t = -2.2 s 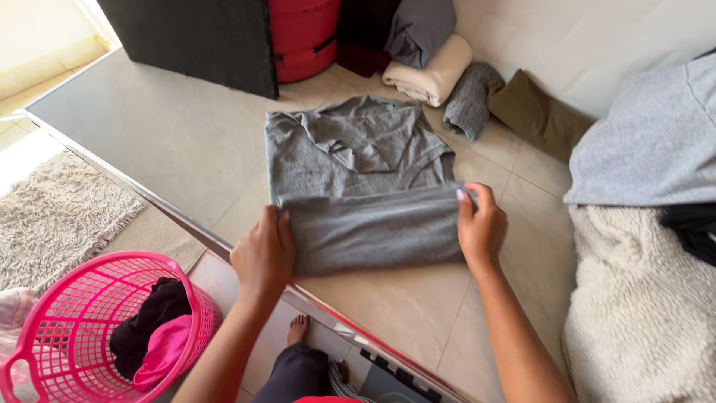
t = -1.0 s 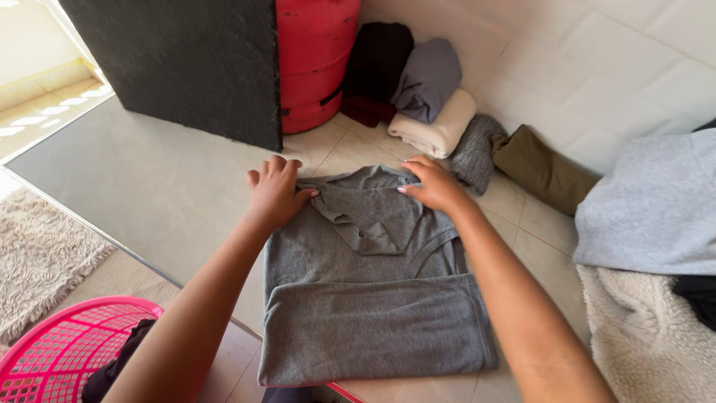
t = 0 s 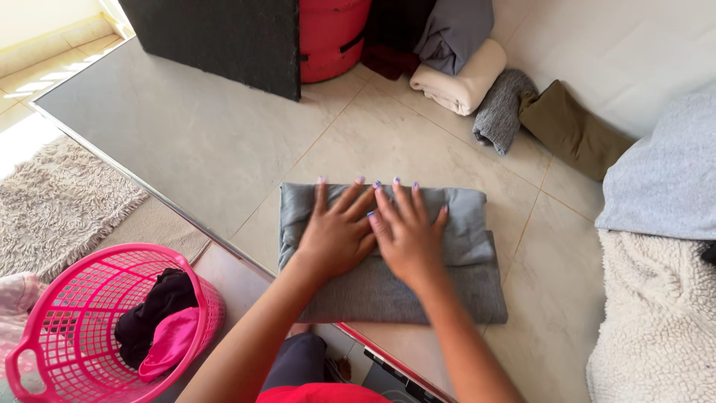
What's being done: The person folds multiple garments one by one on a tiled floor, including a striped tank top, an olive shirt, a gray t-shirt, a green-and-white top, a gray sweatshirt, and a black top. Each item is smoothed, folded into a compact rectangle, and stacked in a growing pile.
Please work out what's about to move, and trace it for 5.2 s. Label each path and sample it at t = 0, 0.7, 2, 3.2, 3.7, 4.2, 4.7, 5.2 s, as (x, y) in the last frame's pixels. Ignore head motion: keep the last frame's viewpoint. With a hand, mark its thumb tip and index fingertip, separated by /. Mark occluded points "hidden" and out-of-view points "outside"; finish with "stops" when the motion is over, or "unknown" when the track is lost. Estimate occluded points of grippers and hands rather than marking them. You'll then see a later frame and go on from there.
dark gray t-shirt: (392, 255) (407, 226) (419, 214) (424, 194) (444, 175) (473, 134) (550, 79) (547, 82)
left hand: (380, 236)/(383, 203) (317, 320)/(340, 266) (311, 289)/(327, 276) (362, 199)/(371, 172) (415, 194)/(429, 151) (424, 140)/(461, 125) (482, 92)/(518, 72) (585, 218)/(641, 150)
right hand: (380, 218)/(384, 189) (394, 320)/(399, 259) (435, 300)/(433, 285) (460, 247)/(469, 231) (472, 168)/(498, 155) (505, 175)/(495, 146) (578, 151)/(578, 109) outside

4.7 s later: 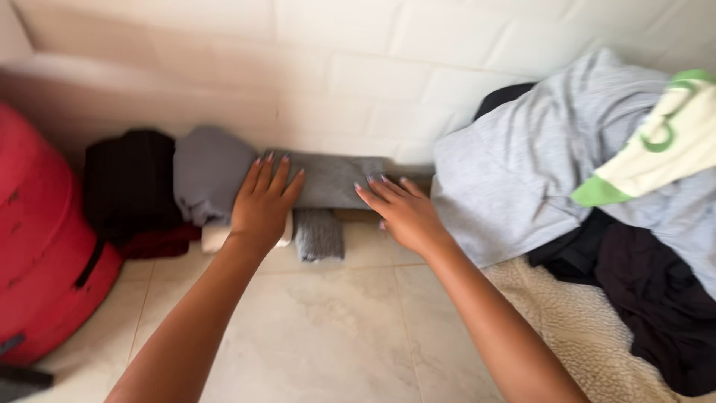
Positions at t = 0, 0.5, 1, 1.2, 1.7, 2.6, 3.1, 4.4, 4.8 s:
green-and-white floral top: (660, 134) (659, 125) (364, 353) (332, 358) outside (315, 389) outside outside (339, 401)
left hand: (281, 207)/(299, 173) (431, 303)/(425, 232) (296, 347)/(292, 341) outside outside (246, 314)/(226, 265) outside outside outside
right hand: (392, 211)/(366, 182) (572, 218)/(574, 207) (444, 272)/(447, 259) (480, 259)/(496, 258) outside (354, 280)/(351, 259) outside/(370, 396) outside (458, 363)/(458, 340)

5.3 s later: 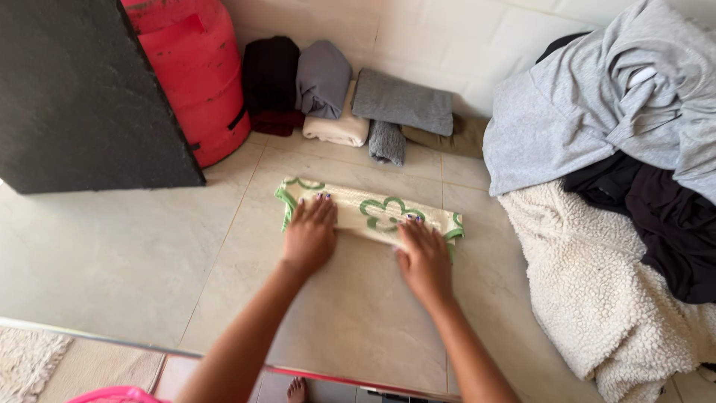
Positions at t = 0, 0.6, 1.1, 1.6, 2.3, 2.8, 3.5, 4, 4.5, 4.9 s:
green-and-white floral top: (369, 215) (363, 237) (366, 234) (354, 236) (355, 228) (380, 195) (463, 103) (483, 114) stops
light gray t-shirt: (610, 106) (610, 106) (610, 106) (610, 106) (610, 106) (610, 106) (610, 106) (614, 94) (552, 171) (393, 202)
left hand: (332, 226)/(335, 201) (311, 242)/(314, 243) (314, 296)/(303, 248) (331, 274)/(315, 283) (315, 243)/(291, 221) (374, 205)/(370, 203) (417, 143)/(425, 110) (450, 146)/(442, 107) (521, 144)/(516, 121) (356, 83)/(361, 74)
right hand: (397, 251)/(400, 225) (415, 188)/(411, 166) (352, 288)/(348, 267) (356, 303)/(351, 267) (344, 257)/(351, 240) (397, 201)/(406, 189) (465, 113)/(464, 107) (670, 78)/(693, 63) (595, 71)/(633, 27) (554, 121)/(545, 102)

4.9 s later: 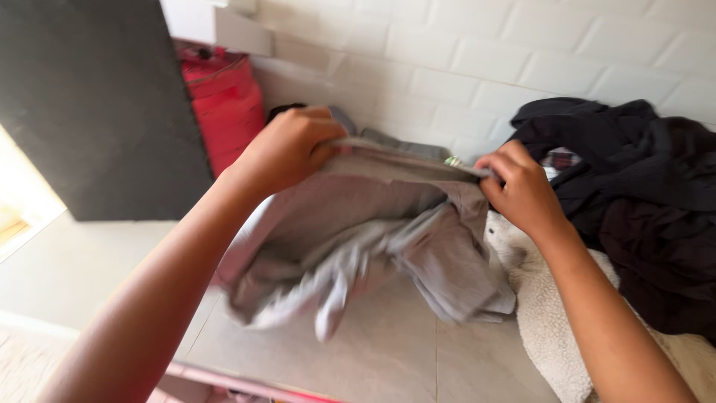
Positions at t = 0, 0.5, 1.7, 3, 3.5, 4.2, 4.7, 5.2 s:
light gray t-shirt: (369, 235) (346, 274) (343, 265) (344, 305) (350, 287) (333, 260) (335, 321) (333, 332)
left hand: (339, 150)/(342, 145) (263, 226)/(262, 208) (222, 268)/(218, 230) (216, 180)/(238, 183) (246, 172)/(244, 175) (171, 282)/(170, 268) (227, 333)/(229, 308) (172, 399)/(202, 368)
right hand: (491, 177)/(482, 165) (440, 235)/(429, 204) (499, 304)/(489, 271) (500, 219)/(500, 211) (503, 209)/(499, 205) (510, 341)/(516, 342) (441, 367)/(450, 338) outside

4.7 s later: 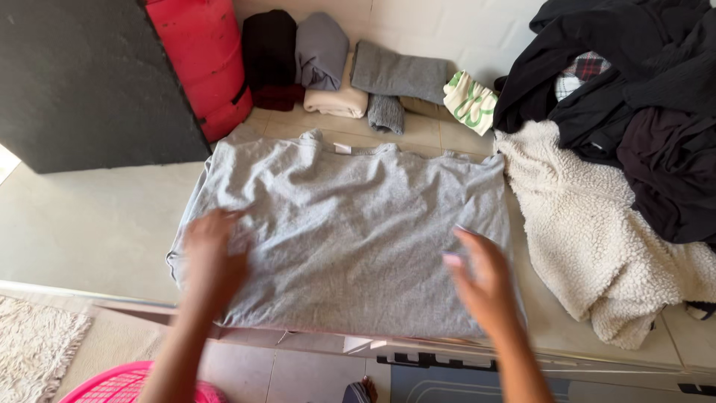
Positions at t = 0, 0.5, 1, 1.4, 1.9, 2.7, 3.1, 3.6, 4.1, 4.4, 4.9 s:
light gray t-shirt: (347, 235) (345, 245) (354, 145) (373, 151) (354, 197) (337, 213) (348, 208) (342, 210) (363, 219) (357, 219) (333, 200)
left hand: (237, 252)/(234, 227) (191, 316)/(216, 287) (30, 65)/(39, 75) (181, 13)/outside (296, 234)/(281, 203) (387, 311)/(386, 276) (349, 309)/(336, 295) (204, 269)/(208, 256) (213, 274)/(195, 248) (213, 249)/(208, 248) (221, 272)/(229, 257)
right hand: (457, 270)/(466, 243) (466, 356)/(469, 317) (670, 179)/(667, 171) (590, 74)/(600, 69) (446, 243)/(455, 214) (472, 294)/(471, 292) (451, 298)/(455, 274) (511, 285)/(509, 275) (429, 291)/(420, 278) (254, 226)/(263, 203) (284, 180)/(282, 181)

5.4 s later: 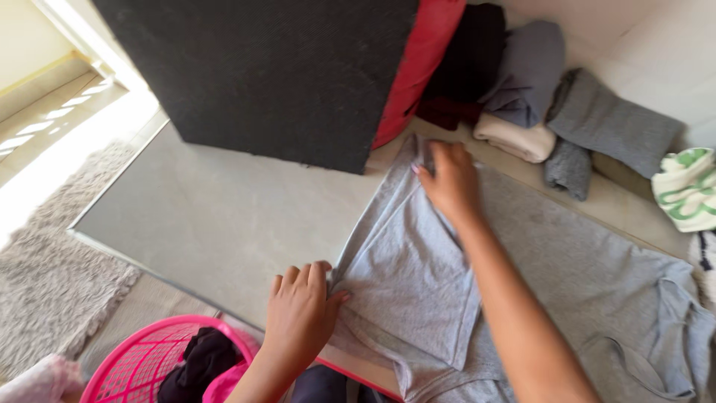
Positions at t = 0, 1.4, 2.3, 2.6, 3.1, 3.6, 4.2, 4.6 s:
light gray t-shirt: (515, 280) (538, 321) (497, 304) (494, 307) (528, 309) (496, 301) (487, 297) (503, 292)
left hand: (346, 294)/(324, 267) outside/(486, 349) (659, 323)/(625, 268) (609, 251)/(594, 235) (589, 177)/(570, 162) (522, 274)/(525, 239) (526, 341)/(539, 294) (400, 396)/(462, 340)
right hand: (425, 165)/(435, 146) (434, 204)/(444, 177) outside outside outside outside/(519, 377) (558, 196)/(563, 198) outside/(538, 371)

